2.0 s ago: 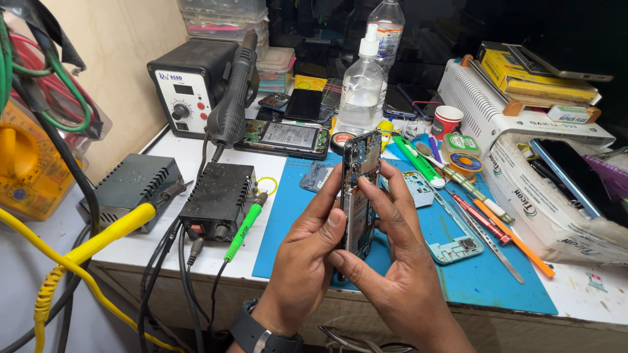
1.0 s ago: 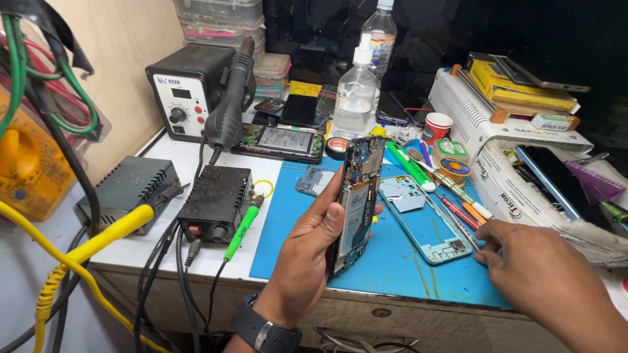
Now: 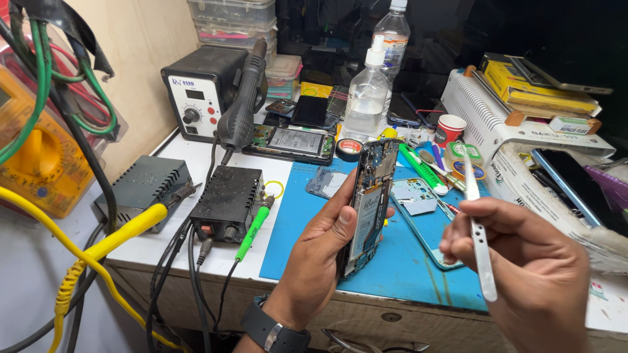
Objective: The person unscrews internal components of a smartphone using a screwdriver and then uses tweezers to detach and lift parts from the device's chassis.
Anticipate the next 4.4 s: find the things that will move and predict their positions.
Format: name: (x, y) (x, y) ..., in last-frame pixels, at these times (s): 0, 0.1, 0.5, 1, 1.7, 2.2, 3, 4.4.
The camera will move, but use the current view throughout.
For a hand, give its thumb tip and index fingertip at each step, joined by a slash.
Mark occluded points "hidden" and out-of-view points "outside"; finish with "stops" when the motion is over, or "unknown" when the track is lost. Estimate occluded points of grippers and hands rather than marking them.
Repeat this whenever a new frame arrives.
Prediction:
silver metal tweezers: (478, 227) (496, 232) (474, 217) (466, 216) stops
right hand: (468, 248)/(467, 209) (466, 238)/(464, 209) (451, 215)/(459, 192) (444, 210)/(450, 189) (445, 209)/(447, 189) (453, 209)/(448, 192) (445, 210)/(449, 190) (452, 210)/(450, 193)

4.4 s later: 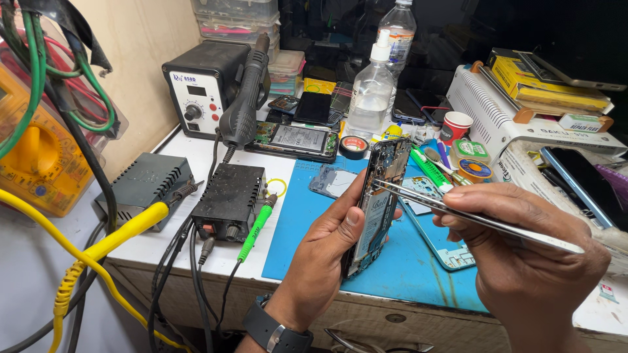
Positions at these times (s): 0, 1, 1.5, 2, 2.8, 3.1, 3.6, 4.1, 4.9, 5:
right hand: (459, 209)/(458, 193) (457, 209)/(455, 196) (451, 211)/(457, 194) (447, 213)/(458, 193) (448, 213)/(456, 197) (450, 211)/(457, 196) (450, 212)/(457, 195) (448, 210)/(457, 195) (444, 214)/(458, 196) (443, 214)/(457, 195)

